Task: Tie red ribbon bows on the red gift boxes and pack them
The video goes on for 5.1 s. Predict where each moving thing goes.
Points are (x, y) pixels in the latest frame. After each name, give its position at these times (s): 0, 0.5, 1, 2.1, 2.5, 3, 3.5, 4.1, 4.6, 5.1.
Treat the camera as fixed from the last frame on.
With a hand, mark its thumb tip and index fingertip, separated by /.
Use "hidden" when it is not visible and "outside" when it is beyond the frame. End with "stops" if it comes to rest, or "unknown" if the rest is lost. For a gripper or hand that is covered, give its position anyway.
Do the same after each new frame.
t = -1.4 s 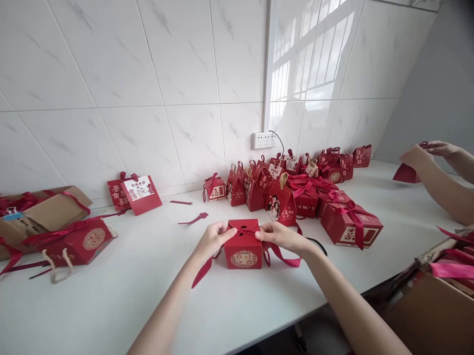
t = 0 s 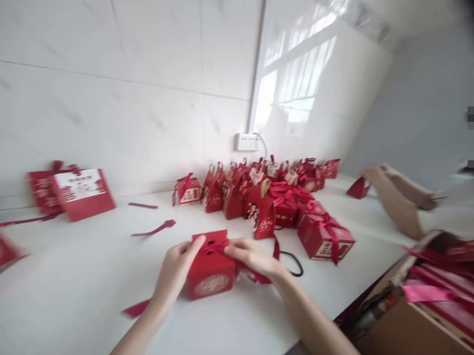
red gift box with gold emblem and ribbon: (211, 266) (214, 265) (214, 266) (212, 269) (211, 273) (213, 274) (215, 274) (215, 276) (215, 272) (216, 271)
left hand: (203, 238)/(193, 258) (203, 240)/(183, 258) (202, 243)/(181, 261) (195, 252)/(183, 267) (201, 250)/(188, 270) (201, 248)/(189, 258) (189, 251)/(195, 250) (205, 239)/(211, 244) (209, 224)/(209, 229) (212, 225)/(208, 228)
right hand: (221, 247)/(227, 260) (229, 247)/(235, 259) (230, 245)/(233, 257) (235, 251)/(245, 258) (220, 242)/(221, 250) (210, 235)/(212, 250) (208, 239)/(209, 231) (209, 239)/(203, 237) (208, 239)/(209, 244) (207, 241)/(208, 246)

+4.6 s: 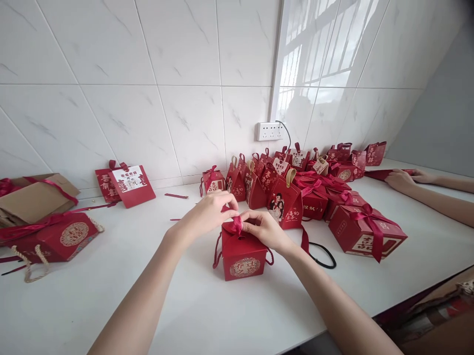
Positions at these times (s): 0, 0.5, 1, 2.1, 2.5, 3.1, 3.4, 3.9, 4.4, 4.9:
left hand: (236, 211)/(235, 215) (238, 211)/(234, 214) (235, 231)/(236, 233) (234, 226)/(242, 237) (236, 227)/(243, 240) (236, 228)/(239, 245) (234, 226)/(237, 240) (230, 234)/(225, 248) (231, 238)/(223, 248) (231, 236)/(220, 246)
right hand: (236, 224)/(236, 229) (234, 226)/(236, 230) (237, 224)/(236, 229) (241, 224)/(240, 231) (246, 222)/(246, 220) (243, 238)/(243, 239) (244, 235)/(245, 238) (256, 237)/(254, 243) (255, 242)/(257, 242) (245, 248)/(246, 235)

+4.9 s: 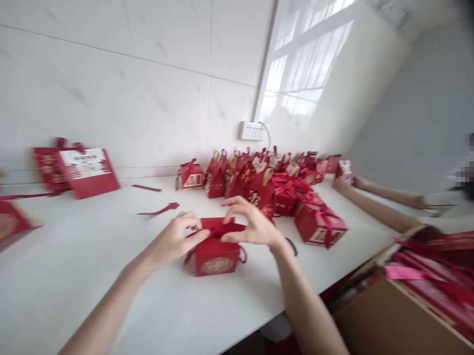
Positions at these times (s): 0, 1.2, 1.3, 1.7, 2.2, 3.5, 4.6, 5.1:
red gift box with gold emblem and ribbon: (217, 248) (215, 247) (215, 247) (217, 248) (217, 248) (227, 266) (250, 282) (251, 284)
right hand: (222, 242)/(224, 230) (215, 235)/(216, 232) (217, 236)/(217, 230) (239, 233)/(241, 234) (229, 227)/(246, 244) (236, 272)/(242, 298) (271, 301)/(295, 258) (290, 287)/(283, 282)

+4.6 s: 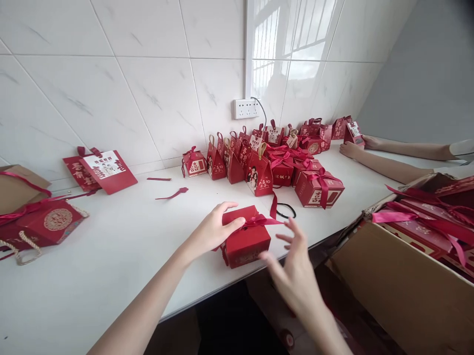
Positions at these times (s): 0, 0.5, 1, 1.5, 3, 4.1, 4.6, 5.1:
left hand: (244, 217)/(238, 205) (245, 221)/(233, 201) (249, 221)/(235, 199) (251, 220)/(242, 212) (238, 268)/(227, 288) (235, 217)/(231, 219) (228, 220)/(227, 225) (235, 216)/(226, 210)
right hand: (261, 247)/(283, 216) (277, 236)/(270, 233) (273, 232)/(267, 231) (261, 253)/(256, 254) (246, 227)/(248, 225) (262, 214)/(273, 231) (270, 216)/(276, 234) (278, 220)/(278, 245)

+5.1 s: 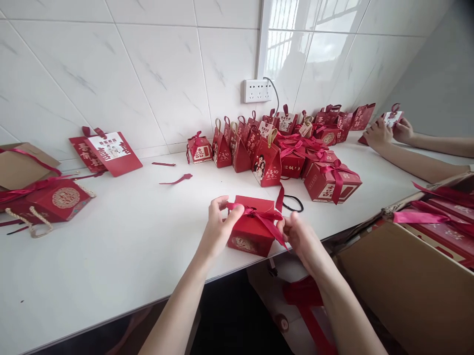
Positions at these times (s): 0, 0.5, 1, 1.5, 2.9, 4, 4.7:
red gift box with gold emblem and ribbon: (252, 227) (254, 230) (255, 232) (255, 232) (252, 243) (251, 253) (252, 253)
left hand: (239, 206)/(229, 199) (244, 221)/(232, 203) (246, 223)/(238, 206) (247, 225)/(238, 205) (249, 230)/(229, 206) (258, 248)/(235, 225) (257, 246)/(235, 224)
right hand: (285, 212)/(282, 238) (271, 238)/(284, 264) (289, 293)/(286, 313) (311, 251)/(283, 242) (263, 271)/(268, 209) (265, 305)/(277, 222) (278, 296)/(290, 321)

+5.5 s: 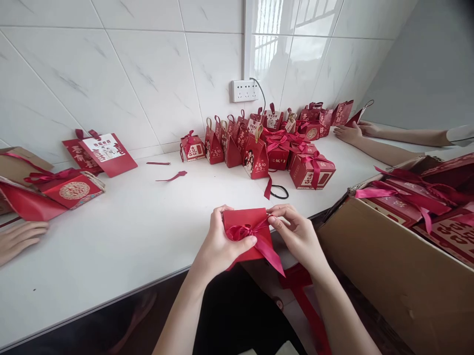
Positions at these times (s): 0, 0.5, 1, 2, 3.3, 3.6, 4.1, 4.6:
left hand: (254, 234)/(232, 210) (253, 230)/(232, 210) (232, 231)/(226, 215) (234, 230)/(232, 218) (229, 228)/(232, 213) (240, 224)/(247, 209) (231, 226)/(224, 218) (229, 218)/(219, 237)
right hand: (271, 215)/(270, 222) (257, 234)/(266, 206) (251, 251)/(262, 205) (253, 248)/(263, 205) (253, 248)/(262, 205) (259, 245)/(270, 205) (250, 252)/(263, 205) (273, 214)/(263, 229)

